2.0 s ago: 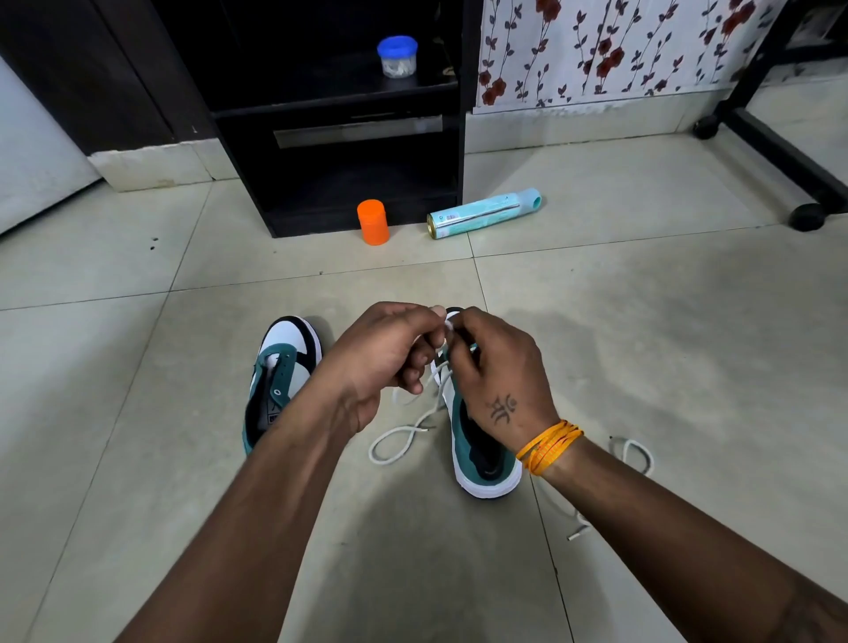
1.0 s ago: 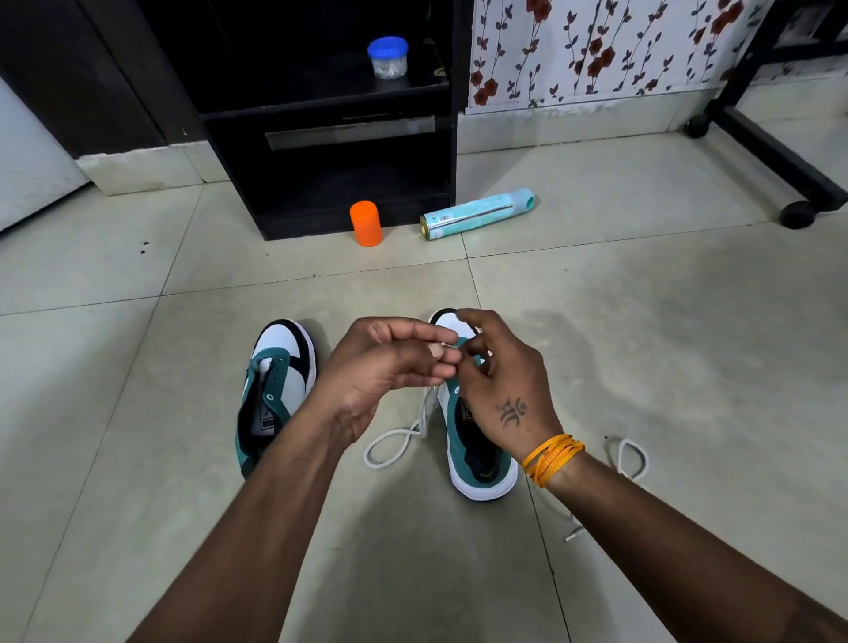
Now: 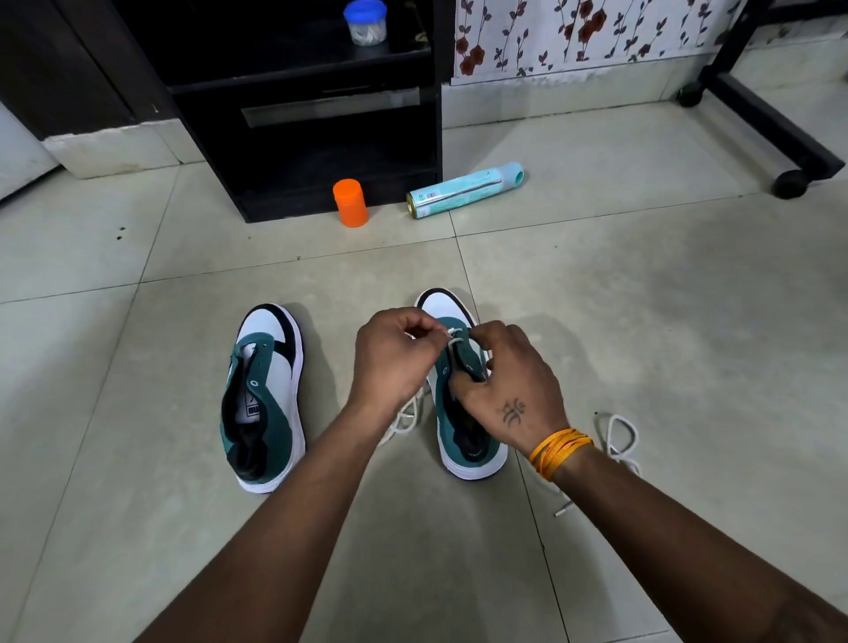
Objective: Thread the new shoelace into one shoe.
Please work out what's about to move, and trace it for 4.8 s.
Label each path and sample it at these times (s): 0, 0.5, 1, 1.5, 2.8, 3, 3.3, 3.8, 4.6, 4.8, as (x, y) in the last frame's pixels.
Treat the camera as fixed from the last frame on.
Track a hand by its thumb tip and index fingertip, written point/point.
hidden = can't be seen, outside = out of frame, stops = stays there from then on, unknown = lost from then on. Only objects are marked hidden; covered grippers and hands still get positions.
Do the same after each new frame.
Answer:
white shoelace: (416, 398) (457, 336) (448, 340) (448, 340) (458, 344) (457, 342) (461, 344) stops
left hand: (443, 334)/(446, 333) (452, 358)/(444, 361) (448, 354)/(456, 352) (452, 349)/(457, 346) (438, 377)/(427, 382) (433, 377)/(421, 382) (434, 377)/(422, 381) (435, 378)/(424, 385) (439, 378)/(429, 382) (437, 370)/(430, 367)
right hand: (459, 368)/(471, 338) (481, 370)/(473, 358) (477, 365)/(470, 358) (476, 367)/(468, 359) (513, 360)/(511, 349) (506, 359)/(504, 340) (518, 362)/(514, 351) (529, 365)/(527, 356) (498, 356)/(497, 356) (493, 357)/(484, 348)

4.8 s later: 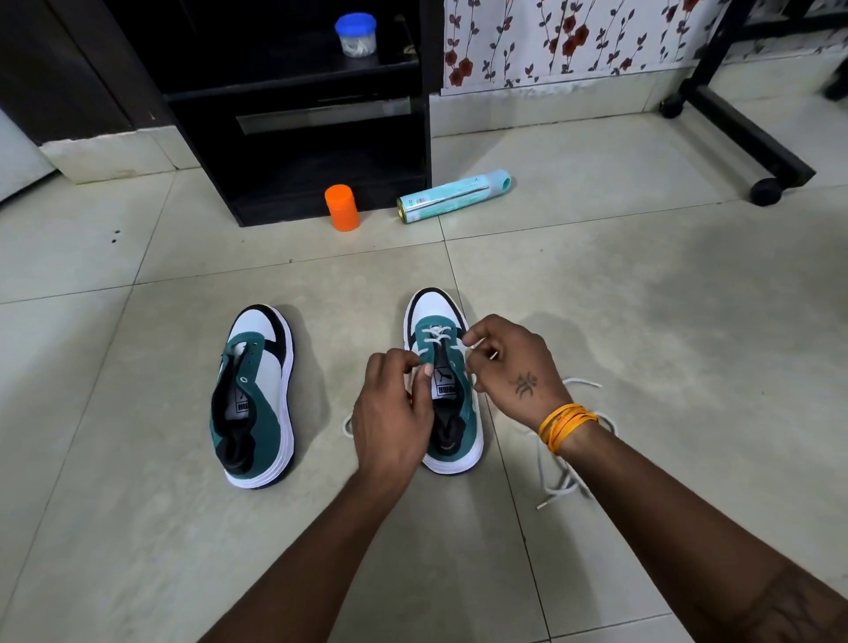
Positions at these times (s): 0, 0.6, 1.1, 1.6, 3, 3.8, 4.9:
white shoelace: (448, 341) (460, 344) (438, 350) (447, 337) (451, 340) (431, 335) (427, 348)
left hand: (422, 366)/(415, 363) (443, 350)/(457, 346) (441, 327)/(438, 325) (435, 331)/(433, 329) (444, 376)/(429, 354) (421, 356)/(429, 350) (390, 386)/(391, 387)
right hand: (476, 354)/(467, 345) (485, 331)/(463, 317) (474, 340)/(474, 344) (467, 344)/(461, 336) (470, 351)/(464, 344) (439, 356)/(435, 358) (468, 372)/(462, 349)

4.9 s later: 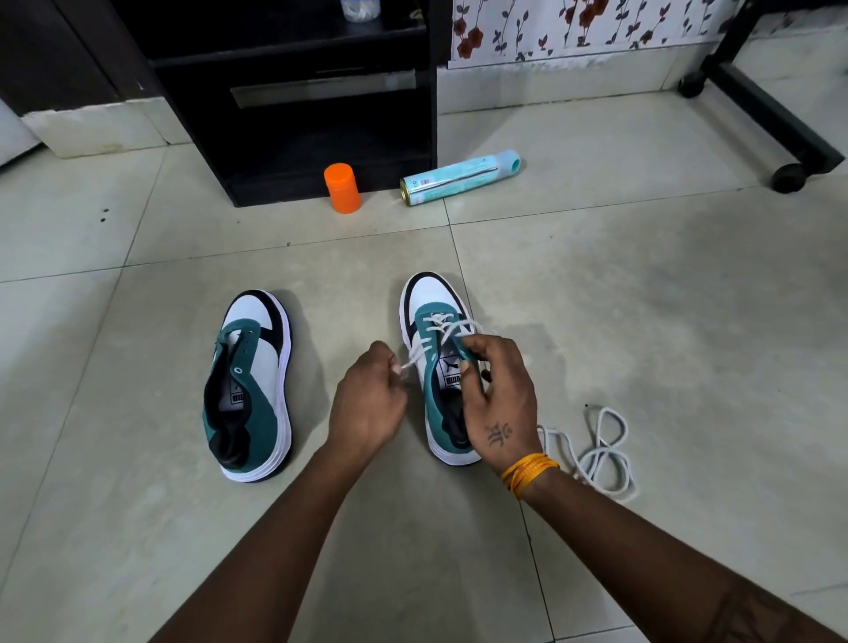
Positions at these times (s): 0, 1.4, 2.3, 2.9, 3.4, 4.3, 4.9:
white shoelace: (431, 339) (430, 342) (430, 347) (425, 354) (416, 341) (397, 331) (398, 340)
left hand: (391, 378)/(392, 379) (413, 369)/(393, 374) (400, 374)/(400, 390) (415, 357)/(419, 359) (384, 335)/(383, 354) (395, 304)/(384, 343) (402, 320)/(405, 360)
right hand: (473, 366)/(468, 342) (479, 371)/(457, 338) (480, 371)/(458, 342) (482, 371)/(461, 342) (484, 370)/(463, 341) (411, 328)/(409, 280) (427, 321)/(407, 309)

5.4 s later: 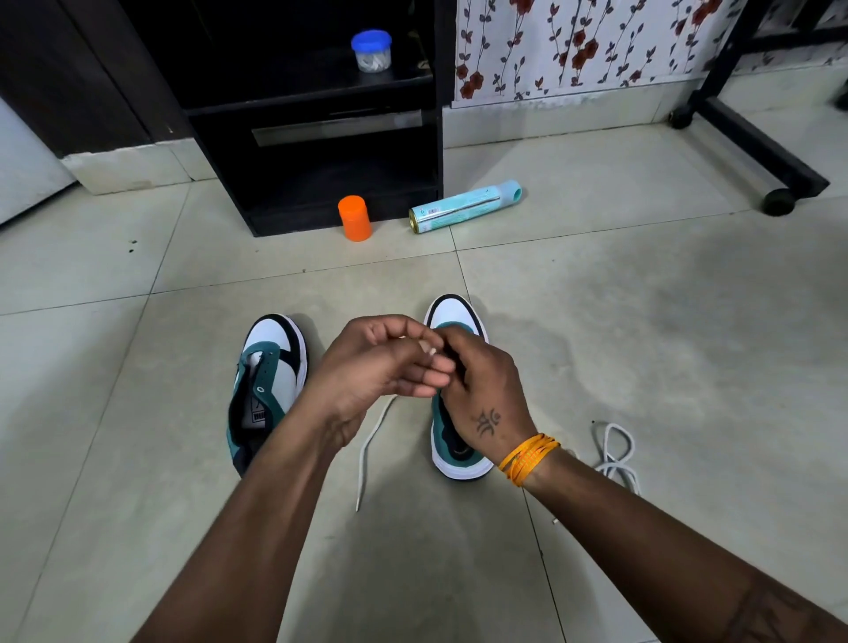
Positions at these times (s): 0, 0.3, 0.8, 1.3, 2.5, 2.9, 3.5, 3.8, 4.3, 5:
white shoelace: (395, 398) (438, 350) (455, 347) (455, 348) (457, 346) (474, 355) (465, 358) stops
left hand: (427, 352)/(437, 350) (422, 357)/(430, 356) (449, 358)/(452, 360) (452, 370)/(448, 367) (449, 367)/(454, 357) (457, 379)/(450, 355) (444, 395)/(433, 409) (446, 400)/(434, 416) (446, 398)/(432, 417) (439, 399)/(430, 417)
right hand: (446, 364)/(428, 335) (460, 362)/(447, 328) (478, 367)/(475, 355) (482, 382)/(480, 364) (476, 356)/(475, 361) (509, 350)/(503, 357) (500, 361)/(507, 360) (505, 375)/(503, 353) (503, 368)/(503, 356) (504, 371)/(509, 372)

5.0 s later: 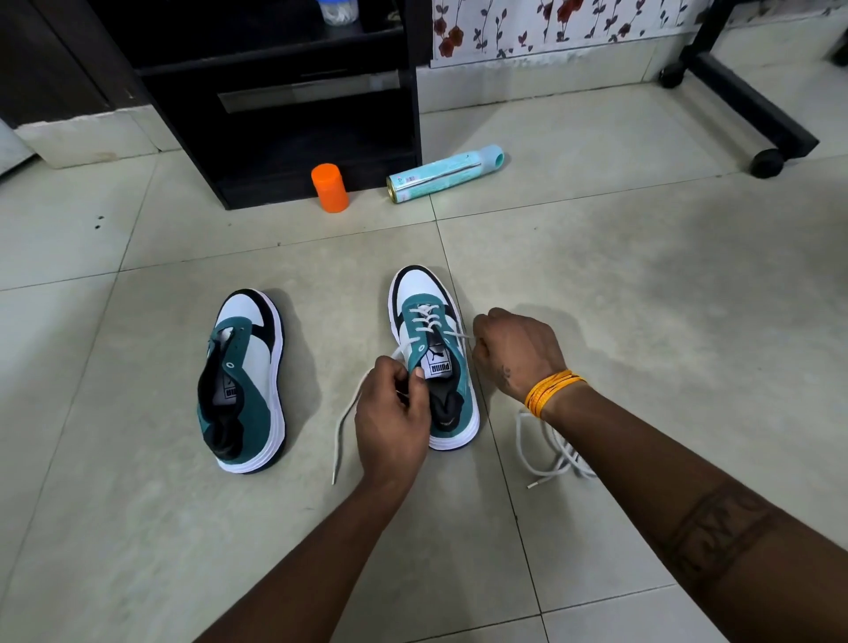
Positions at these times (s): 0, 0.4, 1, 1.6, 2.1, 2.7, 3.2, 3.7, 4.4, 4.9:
white shoelace: (437, 333) (449, 330) (456, 317) (425, 310) (432, 316) (431, 317) (433, 322) (423, 324) (427, 336) (432, 337)
left hand: (413, 371)/(404, 389) (410, 363)/(404, 372) (444, 320)/(457, 315) (414, 297)/(412, 300) (416, 311)/(419, 311) (427, 328)/(422, 327) (426, 346)/(417, 340) (406, 345)/(410, 345) (399, 349)/(408, 352) (410, 357)/(411, 357)
right hand: (481, 341)/(487, 342) (486, 352)/(488, 350) (473, 317)/(467, 321) (468, 330)/(463, 324) (455, 323)/(447, 318) (461, 329)/(448, 314) (450, 338)/(445, 332) (429, 345)/(433, 344) (437, 348)/(441, 332) (442, 356)/(459, 352)

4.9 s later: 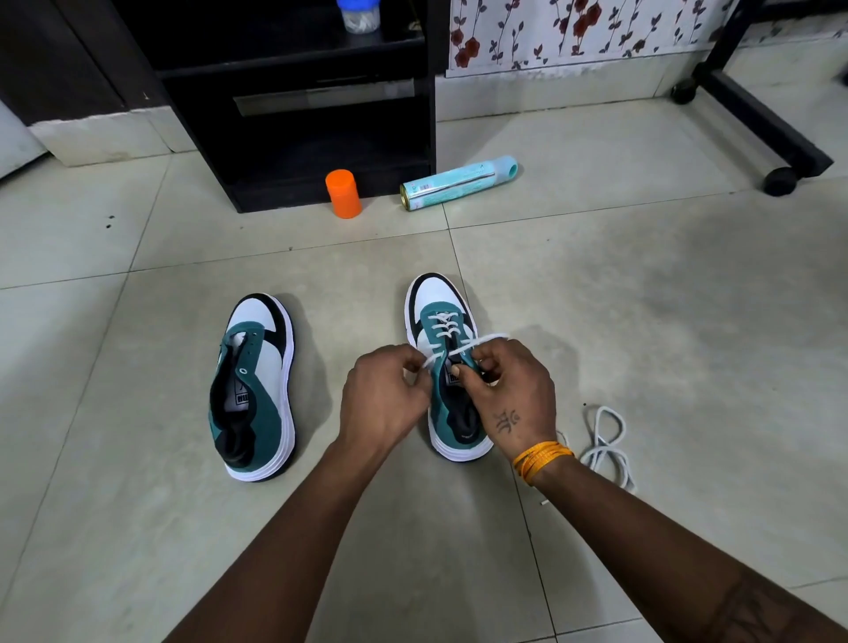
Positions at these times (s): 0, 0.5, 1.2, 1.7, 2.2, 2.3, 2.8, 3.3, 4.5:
white shoelace: (448, 347) (438, 347) (423, 355) (427, 355) (419, 343) (420, 341) (417, 335) (414, 346) (417, 376)
left hand: (426, 367)/(425, 367) (413, 378)/(411, 378) (406, 379)/(408, 375) (419, 351)/(416, 359) (405, 313)/(408, 338) (402, 305)/(410, 330) (391, 293)/(394, 323) (402, 312)/(416, 336) (396, 334)/(429, 330)
right hand: (457, 367)/(475, 363) (458, 366)/(477, 362) (460, 365)/(476, 362) (465, 364)/(479, 361) (463, 363)/(475, 357) (458, 353)/(461, 343) (439, 330)/(441, 330) (445, 320)/(443, 333) (424, 329)/(423, 325)

